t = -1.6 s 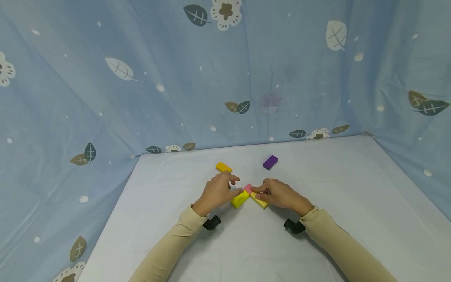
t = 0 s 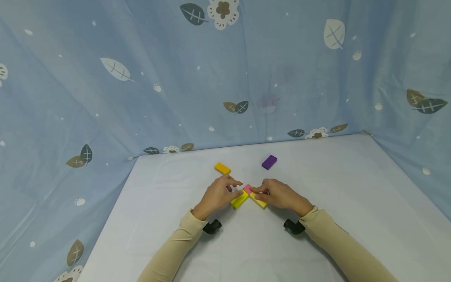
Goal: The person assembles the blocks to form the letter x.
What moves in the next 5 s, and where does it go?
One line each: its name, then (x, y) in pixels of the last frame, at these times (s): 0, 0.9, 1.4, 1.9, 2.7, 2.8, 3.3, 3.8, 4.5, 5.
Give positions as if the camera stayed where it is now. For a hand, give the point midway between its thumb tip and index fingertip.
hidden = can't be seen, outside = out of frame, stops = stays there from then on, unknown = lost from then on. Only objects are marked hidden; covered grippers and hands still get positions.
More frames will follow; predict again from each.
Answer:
right hand: (253, 195) (253, 195) (253, 195) (253, 195) (263, 171) (265, 167) (277, 155) (281, 154) (276, 158) (274, 161)

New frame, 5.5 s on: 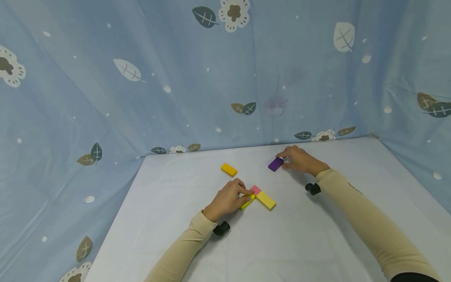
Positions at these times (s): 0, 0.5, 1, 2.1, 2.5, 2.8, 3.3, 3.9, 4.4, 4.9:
purple block: (276, 164) (276, 164) (277, 165) (278, 167) (277, 167) (277, 166) (275, 167) (274, 168) (272, 170) (270, 172)
right hand: (279, 163) (277, 165) (279, 167) (279, 167) (279, 168) (279, 168) (277, 170) (275, 170) (274, 171) (272, 173)

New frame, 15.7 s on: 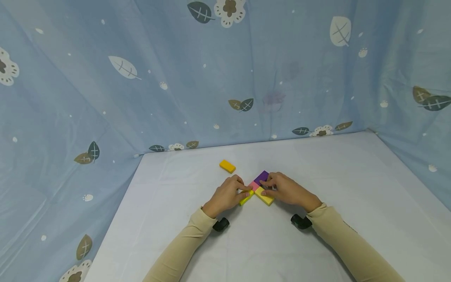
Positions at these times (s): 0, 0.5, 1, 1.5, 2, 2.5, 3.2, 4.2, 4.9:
left hand: (249, 193) (249, 193) (249, 193) (244, 179) (230, 163) (223, 160) (224, 163) (228, 169) (228, 172)

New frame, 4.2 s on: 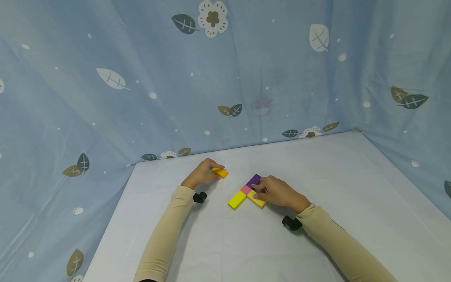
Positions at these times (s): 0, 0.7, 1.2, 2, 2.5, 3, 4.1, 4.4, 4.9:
orange block: (220, 172) (219, 174) (221, 175) (226, 176) (229, 178) (231, 180) (236, 183) stops
left hand: (220, 174) (219, 176) (221, 178) (226, 179) (229, 181) (232, 183) (236, 187) stops

